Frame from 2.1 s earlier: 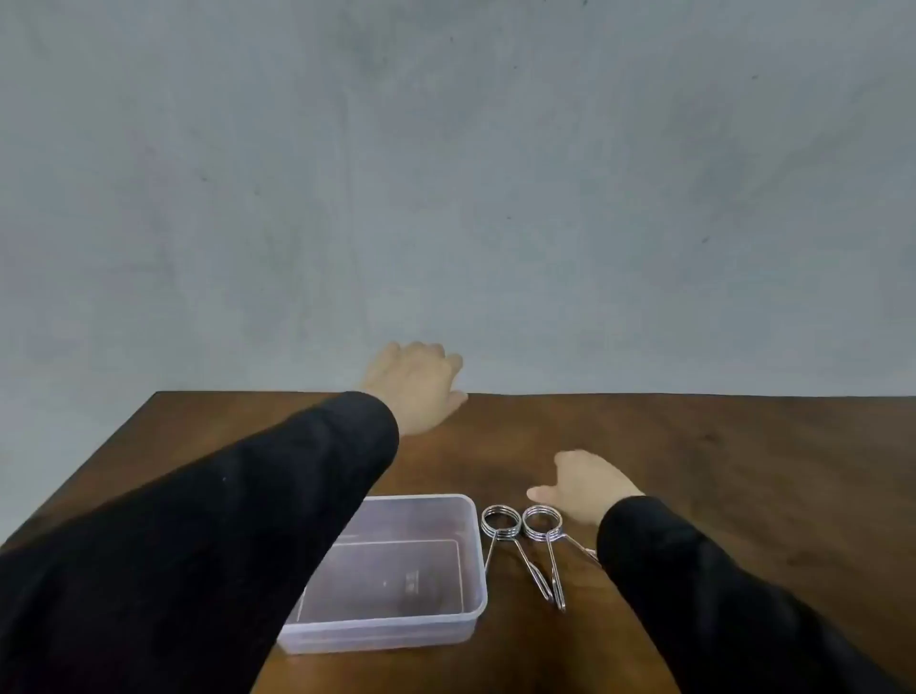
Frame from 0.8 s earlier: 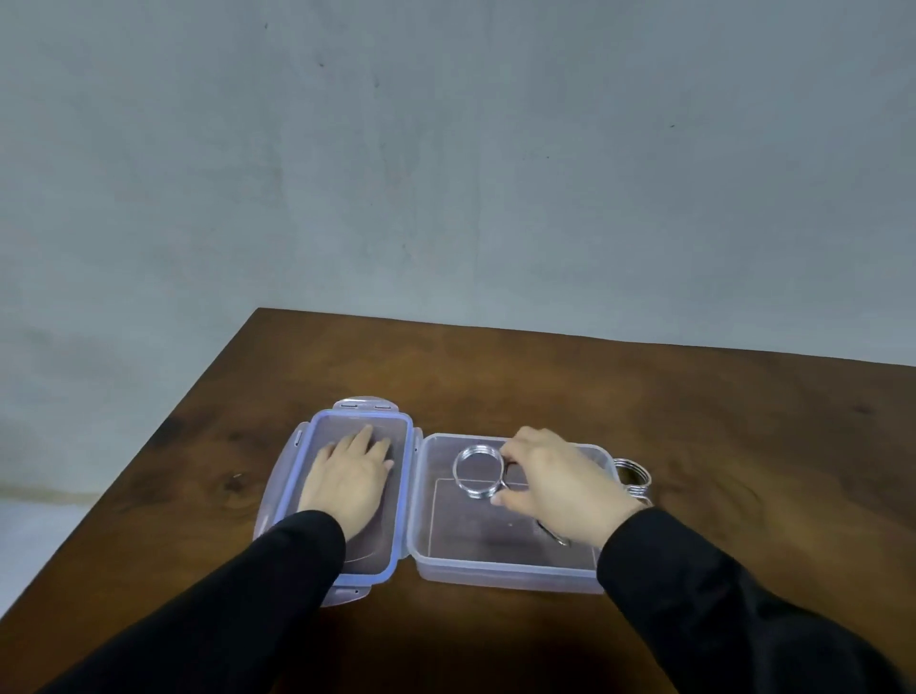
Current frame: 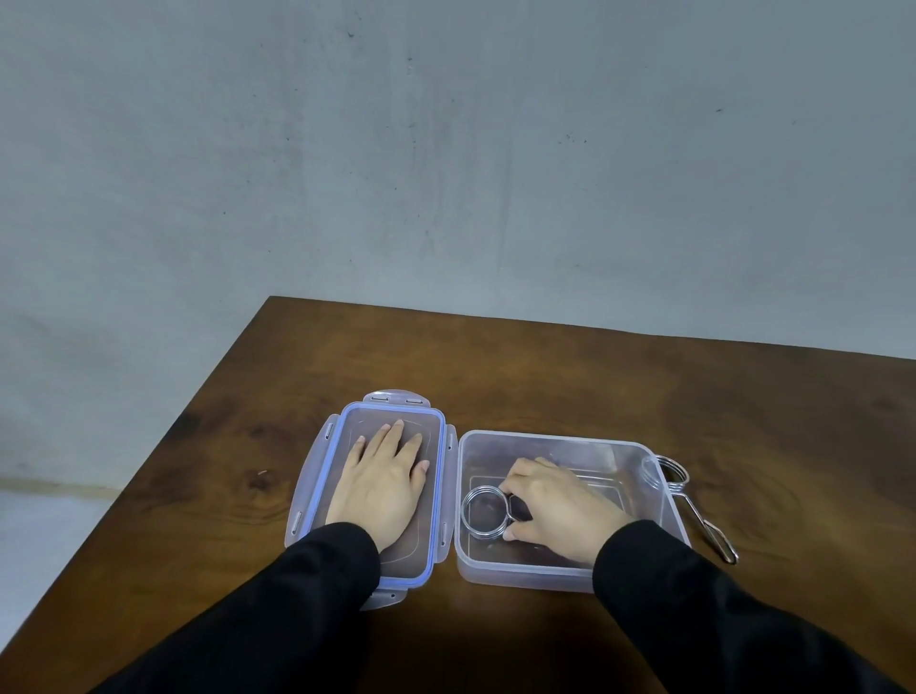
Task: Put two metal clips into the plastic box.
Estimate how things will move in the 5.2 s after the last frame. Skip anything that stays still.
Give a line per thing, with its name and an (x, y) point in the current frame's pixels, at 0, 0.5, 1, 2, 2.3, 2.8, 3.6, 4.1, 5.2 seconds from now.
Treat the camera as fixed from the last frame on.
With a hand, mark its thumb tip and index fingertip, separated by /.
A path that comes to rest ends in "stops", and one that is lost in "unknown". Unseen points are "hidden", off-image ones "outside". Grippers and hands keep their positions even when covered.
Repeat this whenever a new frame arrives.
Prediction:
metal spring clip: (681, 498) (681, 498) (680, 487) (694, 398) (536, 481) (509, 511) stops
right hand: (498, 527)/(496, 496) (548, 439)/(541, 442) (664, 482)/(691, 500) (678, 401)/(690, 410) (530, 487)/(531, 460) (504, 514)/(503, 490) (504, 515)/(500, 483) (496, 520)/(489, 482) (488, 534)/(487, 467)

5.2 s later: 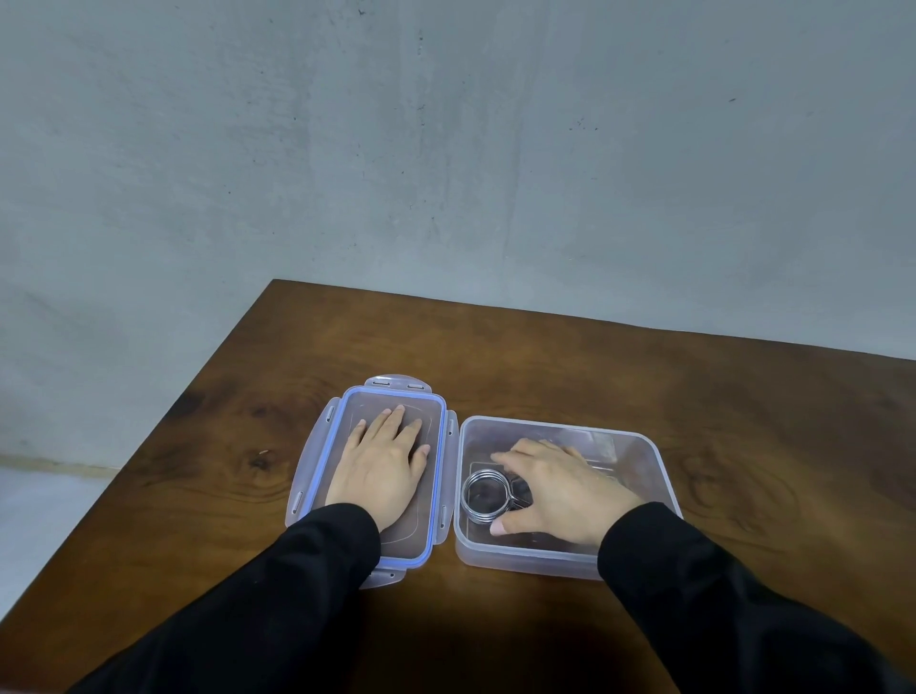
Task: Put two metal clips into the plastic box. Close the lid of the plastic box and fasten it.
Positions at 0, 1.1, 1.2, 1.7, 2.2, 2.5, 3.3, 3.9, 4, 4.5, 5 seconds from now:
clear plastic lid with blue rim: (374, 475) (369, 461) (365, 443) (542, 330) (575, 465) (570, 479) (568, 490) (569, 490) (577, 490) (565, 491) (563, 492)
left hand: (422, 440)/(417, 416) (359, 546)/(361, 533) (336, 507)/(349, 488) (387, 279)/(396, 277) (454, 411)/(444, 446) (457, 429)/(448, 462) (467, 454)/(453, 430) (488, 467)/(460, 425) (508, 487)/(482, 429) (553, 565)/(528, 496) (548, 564)/(526, 499)
right hand: (487, 518)/(487, 452) (498, 459)/(484, 459) (512, 444)/(494, 444) (663, 369)/(646, 340) (698, 447)/(684, 469) (685, 460)/(673, 463) (684, 481)/(679, 461) (662, 492)/(668, 463) (666, 462)/(682, 420) (573, 442)/(567, 411) (567, 441)/(563, 409)

